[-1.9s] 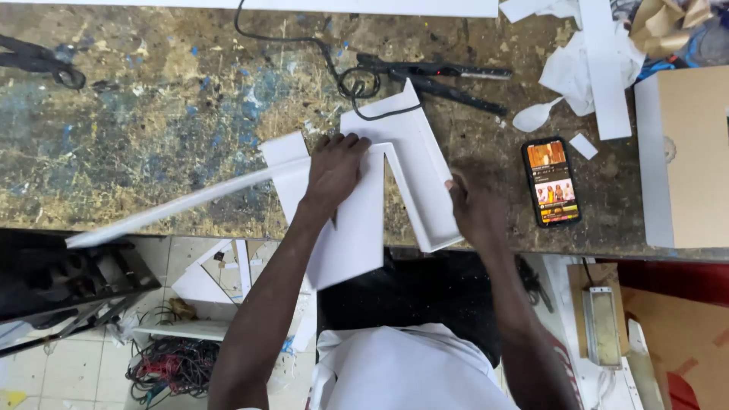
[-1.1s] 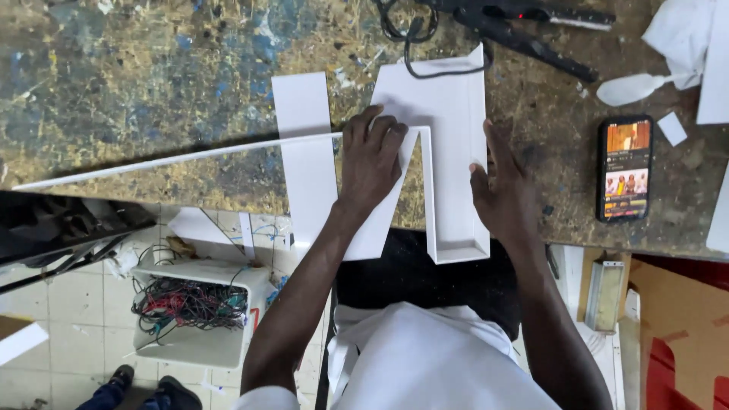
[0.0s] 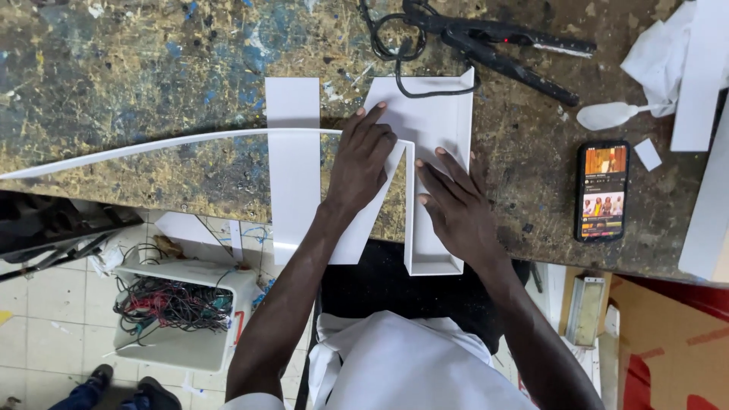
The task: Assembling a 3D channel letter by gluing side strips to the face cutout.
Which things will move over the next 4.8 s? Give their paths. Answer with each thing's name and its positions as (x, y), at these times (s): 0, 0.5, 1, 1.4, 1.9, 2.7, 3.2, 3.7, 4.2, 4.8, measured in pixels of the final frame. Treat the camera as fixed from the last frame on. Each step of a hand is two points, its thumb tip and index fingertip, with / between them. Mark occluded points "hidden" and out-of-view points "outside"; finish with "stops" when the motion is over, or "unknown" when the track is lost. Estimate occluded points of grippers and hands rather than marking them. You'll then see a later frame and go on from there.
long white side strip: (203, 137) (199, 127) (219, 82) (222, 73) (241, 74) (245, 74) (255, 77) (255, 76) (246, 71) (242, 70)
left hand: (387, 143)/(396, 138) (387, 141)/(398, 136) (386, 138)/(398, 130) (388, 135)/(400, 127) (394, 136)/(399, 134) (381, 134)/(398, 130) (378, 133)/(399, 129) (410, 150)/(424, 145) (416, 162)/(405, 149) (416, 190)/(386, 139)
right hand: (416, 196)/(414, 166) (415, 171)/(423, 144) (408, 175)/(418, 148) stops

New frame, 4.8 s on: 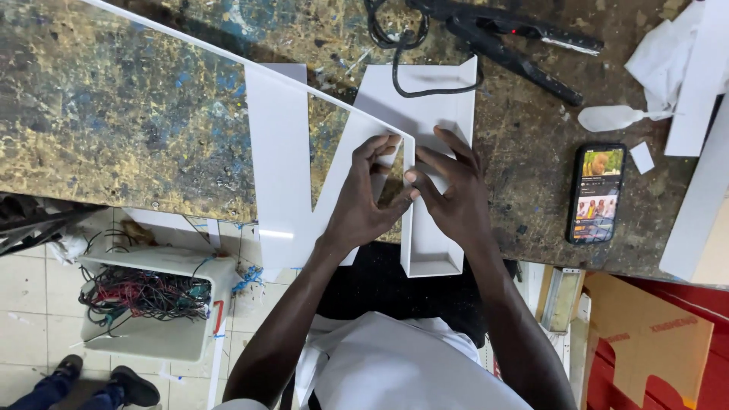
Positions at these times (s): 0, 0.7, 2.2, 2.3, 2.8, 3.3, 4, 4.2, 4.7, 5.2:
white letter N face cutout: (360, 166) (355, 165) (377, 178) (372, 175) (374, 172) (371, 171) (371, 172) (374, 171) (376, 171) (371, 175)
long white side strip: (222, 52) (230, 57) (225, 59) (223, 61) (231, 56) (230, 48) (231, 53) (232, 55) (254, 64) (234, 68)
small translucent glue bottle: (608, 117) (608, 117) (524, 200) (508, 206) (473, 178) (470, 172) (471, 204) (472, 217) (471, 242) (485, 264)
left hand: (417, 193)/(386, 136) (416, 193)/(393, 140) (422, 187)/(397, 169) (420, 186)/(395, 168) (418, 187)/(392, 169) (417, 187)/(392, 170) (414, 189)/(392, 172) stops
right hand: (409, 174)/(419, 148) (409, 175)/(419, 151) (520, 202)/(536, 167) (482, 209)/(515, 179) (456, 178)/(473, 164) (450, 171)/(464, 162) (456, 202)/(465, 194) (461, 218)/(468, 207) (478, 249)/(465, 235) (479, 266)/(481, 258)

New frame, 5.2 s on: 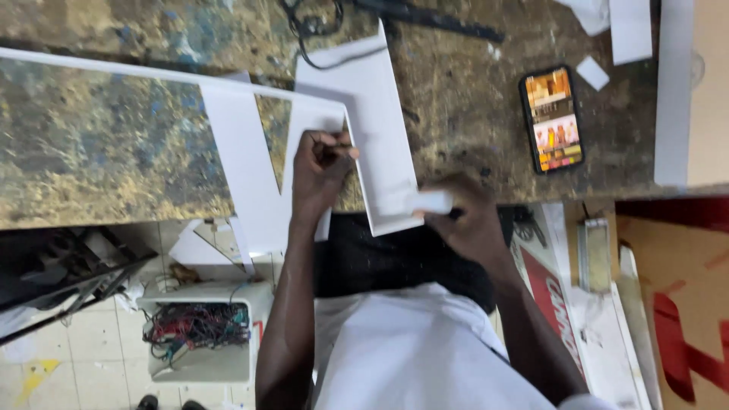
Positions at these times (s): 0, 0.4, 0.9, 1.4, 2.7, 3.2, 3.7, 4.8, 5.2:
long white side strip: (165, 75) (191, 75) (173, 71) (152, 70) (160, 67) (154, 72) (190, 80) (166, 69) (152, 67)
small translucent glue bottle: (431, 202) (467, 171) (551, 44) (524, 43) stops
left hand: (355, 150)/(334, 144) (358, 146)/(336, 143) (357, 152)/(339, 145) (357, 147)/(337, 141) (352, 143)/(333, 137) (353, 151)/(340, 142) (356, 198)/(349, 180) (357, 147)/(338, 132) (356, 147)/(333, 135)
right hand: (424, 204)/(423, 195) (454, 177)/(470, 152) (544, 56)/(559, 32) (491, 108)/(489, 96) (364, 131)/(337, 114) (366, 138)/(340, 118) (364, 133)/(340, 116) (368, 140)/(344, 123) (369, 142)/(347, 124)

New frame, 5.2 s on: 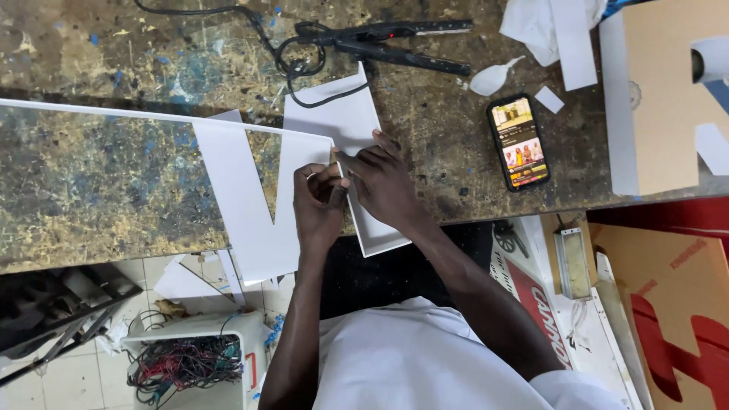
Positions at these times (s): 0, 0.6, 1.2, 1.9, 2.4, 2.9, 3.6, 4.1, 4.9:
long white side strip: (154, 116) (162, 119) (154, 124) (154, 124) (154, 124) (154, 124) (141, 123) (139, 120) (153, 122)
black corded hair straightener: (385, 41) (385, 41) (385, 41) (385, 41) (385, 41) (385, 41) outside (414, 70) (352, 129)
left hand: (345, 178)/(324, 168) (346, 178)/(325, 172) (340, 179)/(325, 162) (332, 164)/(368, 138) (511, 224)/(524, 177) (339, 84)/(341, 60) (317, 134)/(327, 118) (312, 138)/(324, 133) (315, 135)/(324, 133)
right hand: (357, 173)/(336, 158) (352, 172)/(336, 158) (371, 160)/(350, 143) (368, 202)/(354, 154) (421, 184)/(423, 152) (419, 86)/(402, 48) outside (380, 117)/(403, 57) (335, 157)/(344, 108)

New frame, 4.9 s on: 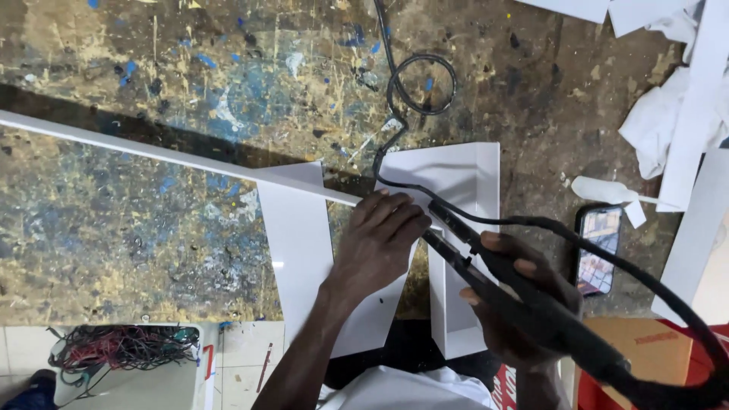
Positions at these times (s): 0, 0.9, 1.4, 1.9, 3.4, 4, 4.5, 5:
long white side strip: (194, 161) (191, 163) (195, 162) (185, 163) (178, 149) (180, 219) (232, 315) (326, 351)
black corded hair straightener: (518, 290) (517, 280) (511, 281) (510, 261) (599, 223) (511, 126) stops
left hand: (412, 221)/(425, 223) (418, 226)/(431, 222) (418, 225)/(431, 222) (415, 227)/(429, 225) (400, 215)/(412, 203) (383, 228)/(399, 222) (386, 240)/(401, 227) (409, 260)/(413, 254)
right hand: (470, 300)/(517, 263) (471, 293)/(516, 254) (468, 290)/(518, 256) (470, 275)/(506, 244) (548, 284)/(606, 263) (466, 230)/(459, 212) (452, 254)/(443, 225) (449, 251)/(441, 223)

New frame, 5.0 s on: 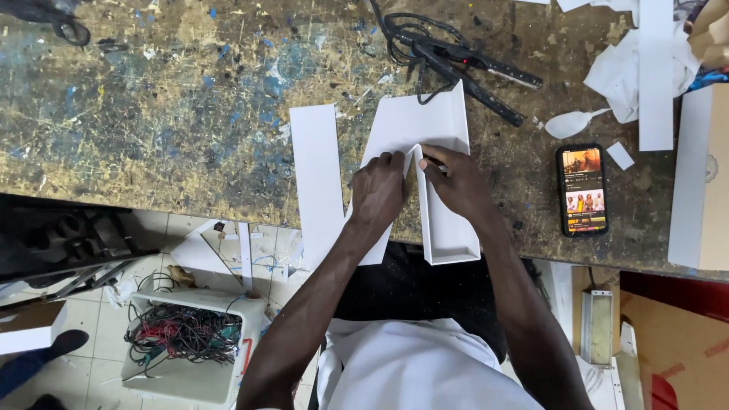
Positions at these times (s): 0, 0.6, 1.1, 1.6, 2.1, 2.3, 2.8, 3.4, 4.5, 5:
white letter N face cutout: (385, 182) (381, 179) (380, 181) (380, 179) (382, 180) (384, 177) (373, 157) (367, 145) stops
long white side strip: (333, 262) (350, 286) (360, 280) (362, 278) (364, 282) (368, 274) (342, 247) (320, 238) (338, 242) (340, 242)
left hand: (399, 180)/(400, 170) (401, 162)/(408, 157) (404, 159)/(411, 154) (406, 158)/(411, 157) (408, 162)/(415, 142) (409, 161)/(418, 143) (401, 140)/(411, 125) (397, 142)/(404, 134) stops
right hand: (425, 162)/(420, 144) (424, 160)/(420, 146) (426, 158)/(423, 144) (420, 158)/(422, 142) (432, 163)/(420, 154) (447, 163)/(423, 152) (447, 157)/(421, 133) (441, 154)/(418, 129) stops

